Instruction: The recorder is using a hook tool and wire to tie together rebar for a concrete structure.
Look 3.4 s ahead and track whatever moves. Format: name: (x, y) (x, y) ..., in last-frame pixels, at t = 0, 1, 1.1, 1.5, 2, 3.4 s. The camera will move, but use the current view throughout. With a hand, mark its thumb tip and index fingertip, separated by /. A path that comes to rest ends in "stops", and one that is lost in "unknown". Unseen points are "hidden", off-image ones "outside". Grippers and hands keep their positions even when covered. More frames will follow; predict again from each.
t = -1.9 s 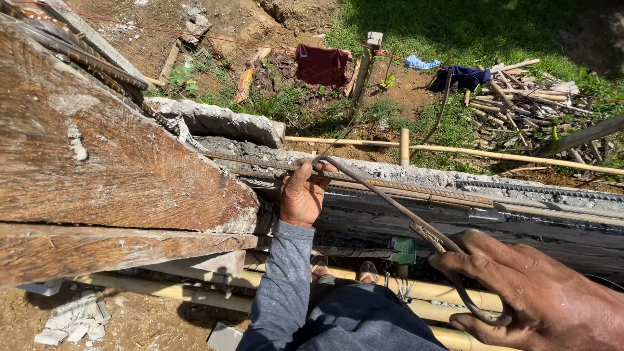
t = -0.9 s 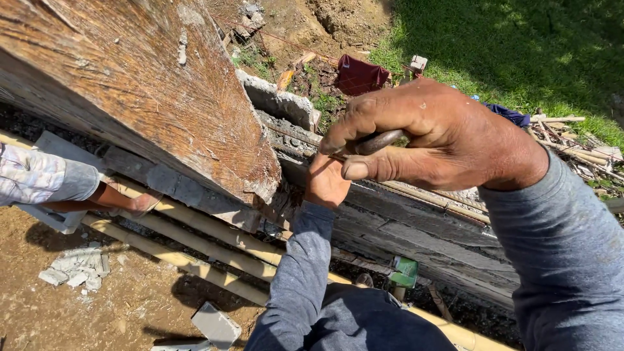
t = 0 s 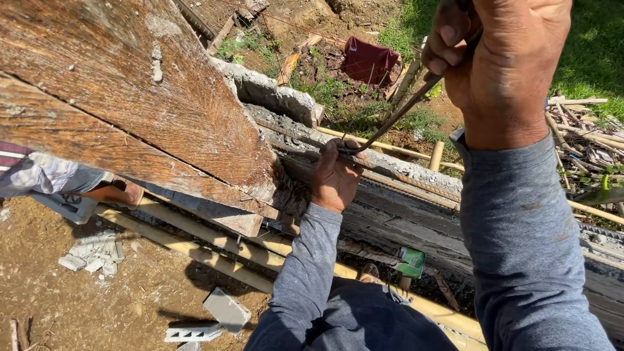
metal rebar-tying hook tool: (421, 93) (408, 107) (389, 115) (399, 97) hidden (449, 122)
thin tie wire: (344, 141) (351, 107) (349, 111) (347, 119) (344, 130) (338, 136)
left hand: (329, 148)/(339, 147) (351, 114)/(339, 130) (360, 121)/(354, 115) (362, 122)/(355, 133) (349, 127)/(350, 129) (335, 151)/(342, 105)
right hand: outside/(461, 26) (426, 31)/(407, 48) (361, 34)/(350, 45) (426, 10)/(398, 37) unknown

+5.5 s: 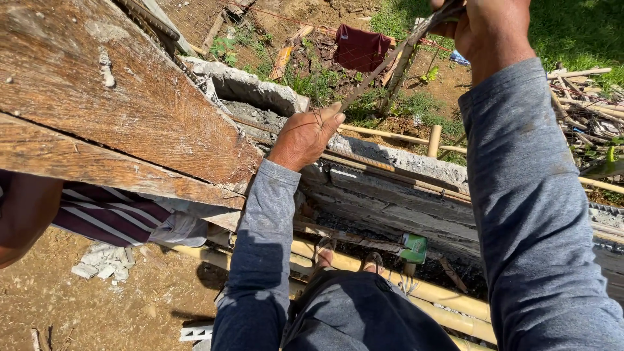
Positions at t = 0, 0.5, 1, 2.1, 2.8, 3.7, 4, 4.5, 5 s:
metal rebar-tying hook tool: hidden (441, 104) (451, 166) (438, 181) (392, 184) (356, 77) (389, 69) (413, 99) (468, 218)
thin tie wire: (314, 121) (309, 132) (305, 143) (311, 128) (307, 123) (320, 119) (333, 130) (318, 143) (315, 152)
left hand: (340, 120)/(337, 108) (340, 131)/(340, 125) (339, 139)/(328, 148) (340, 129)/(334, 142) (335, 119)/(336, 129) (336, 121)/(338, 128) (335, 117)/(332, 144) (314, 140)/(316, 125) (305, 163)/(294, 148)

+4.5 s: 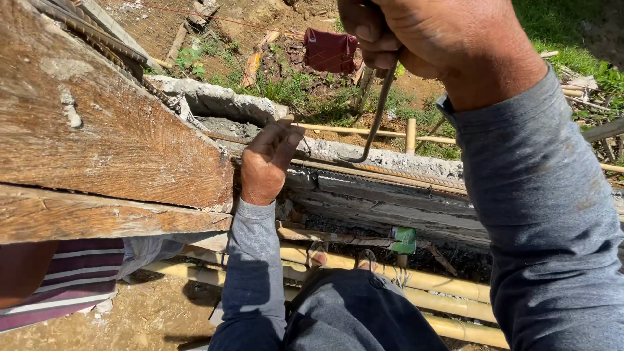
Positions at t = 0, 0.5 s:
metal rebar-tying hook tool: (386, 86) (452, 195)
left hand: (295, 139)/(297, 124) (289, 163)/(277, 150)
right hand: outside/(374, 33) (523, 143)/(478, 141)

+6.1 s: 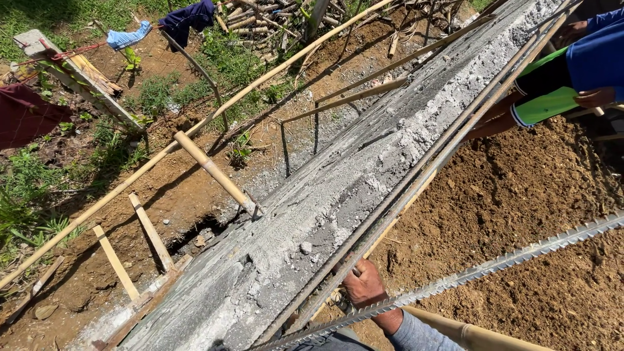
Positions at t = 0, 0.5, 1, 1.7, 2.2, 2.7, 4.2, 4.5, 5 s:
metal rebar-tying hook tool: (355, 271) (356, 271) (349, 258) (336, 229) (337, 209) (320, 242) (310, 250) (314, 241) (314, 245)
right hand: (339, 264)/(339, 273) (339, 263)/(341, 274) (332, 254)/(329, 257) (326, 223)/(330, 236) (322, 199)/(329, 215) (320, 184)/(322, 195) (310, 188)/(310, 205) (310, 189)/(313, 194) (311, 188)/(313, 199)

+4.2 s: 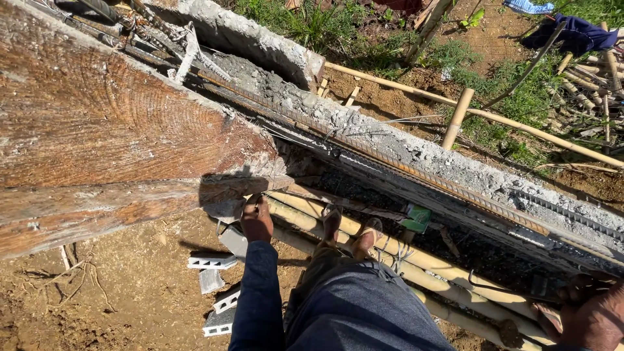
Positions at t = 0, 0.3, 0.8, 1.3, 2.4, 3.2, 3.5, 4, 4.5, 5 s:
metal rebar-tying hook tool: (522, 293) (523, 292) (527, 296) (529, 298) (293, 216) (281, 205) (280, 205) (327, 213) (398, 236) (482, 240)
thin tie wire: hidden hidden hidden hidden (268, 207) (251, 209) (256, 205) (314, 212) (371, 211) (486, 189)
left hand: (266, 197)/(262, 200) (271, 208)/(265, 217) (272, 219)/(272, 209) (268, 211)/(273, 207) (309, 224)/(306, 222) (204, 212)/(211, 208) (233, 214)/(232, 221) (315, 226)/(314, 223) (355, 195)/(358, 197) (485, 158)/(489, 163)
right hand: outside/(587, 282) (613, 277)/(589, 279) outside/(587, 281) outside/(594, 279) (287, 223)/(286, 204) (278, 210)/(278, 205) (275, 211)/(275, 204) (315, 216)/(314, 211) (384, 232)/(377, 228) (459, 231)/(448, 224)

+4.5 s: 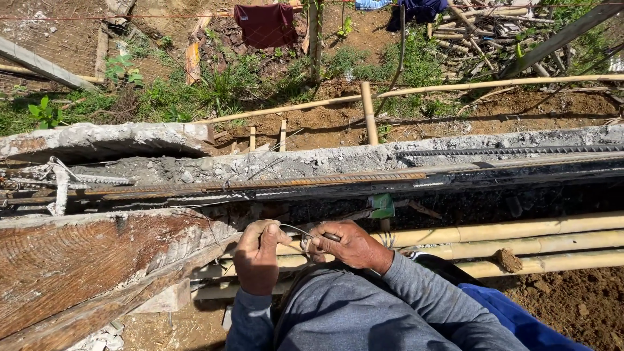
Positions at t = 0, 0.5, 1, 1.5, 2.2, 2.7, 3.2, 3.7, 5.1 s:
metal rebar-tying hook tool: (331, 237) (382, 206) (383, 184) (382, 178) (382, 175) (377, 185) (375, 205) (400, 225) hidden
thin tie wire: (295, 229) (355, 168) (355, 124) (356, 109) (357, 113) (349, 133) (343, 158) (367, 163) (339, 97)
left hand: (271, 225)/(278, 224) (332, 148)/(340, 149) (328, 101)/(337, 103) (326, 92)/(343, 95) (325, 101)/(357, 91) (320, 119)/(351, 109) (317, 144)/(346, 136) (340, 145)/(370, 138) (318, 102)/(343, 105)
right hand: (316, 241)/(311, 240) (360, 209)/(353, 207) (364, 182)/(358, 180) (363, 178)/(357, 176) (363, 174)/(358, 173) (359, 183)/(350, 177) (358, 202)/(353, 203) (379, 224)/(373, 219) unknown

